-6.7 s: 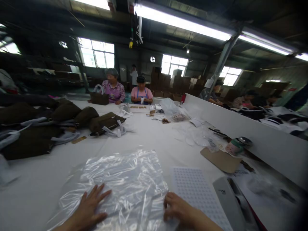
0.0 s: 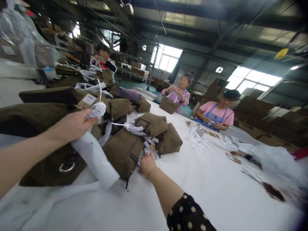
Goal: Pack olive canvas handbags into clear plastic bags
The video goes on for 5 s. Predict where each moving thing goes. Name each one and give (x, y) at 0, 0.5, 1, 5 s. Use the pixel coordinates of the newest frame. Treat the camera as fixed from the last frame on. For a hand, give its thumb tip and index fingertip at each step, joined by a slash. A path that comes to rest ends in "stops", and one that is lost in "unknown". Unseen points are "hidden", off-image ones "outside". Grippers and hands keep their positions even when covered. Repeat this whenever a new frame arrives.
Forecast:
large olive handbag with barcode tag: (41, 128) (101, 181) (151, 225) hidden
large olive handbag with wrapped handles: (58, 164) outside outside outside

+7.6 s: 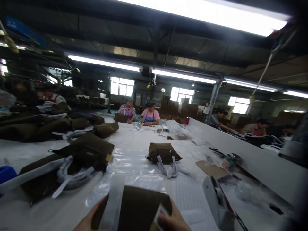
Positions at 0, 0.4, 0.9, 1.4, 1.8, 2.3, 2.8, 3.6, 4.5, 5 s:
large olive handbag with barcode tag: (135, 210) outside (131, 207) (138, 191) (146, 189) (146, 186) (142, 188) (140, 194) (142, 191) (138, 198)
small thread snips: hidden hidden hidden hidden hidden (239, 226) (217, 199) (159, 179) (165, 175) (161, 180)
right hand: (157, 217)/(158, 194) (148, 220)/(152, 202) (139, 216)/(137, 191) (141, 210)/(146, 187) (211, 204)/(215, 202) (239, 222)/(241, 221) (214, 201)/(214, 205) (161, 181)/(157, 184) (166, 176)/(165, 182) (164, 182)/(161, 186)

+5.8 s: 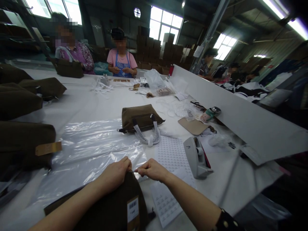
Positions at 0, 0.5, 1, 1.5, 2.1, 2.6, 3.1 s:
clear plastic bags: (89, 149) (89, 149) (89, 149) (89, 149) (89, 149) (89, 149) (95, 157)
large olive handbag with barcode tag: (103, 204) (95, 219) (95, 219) (102, 222) (102, 218) (105, 212) (105, 212)

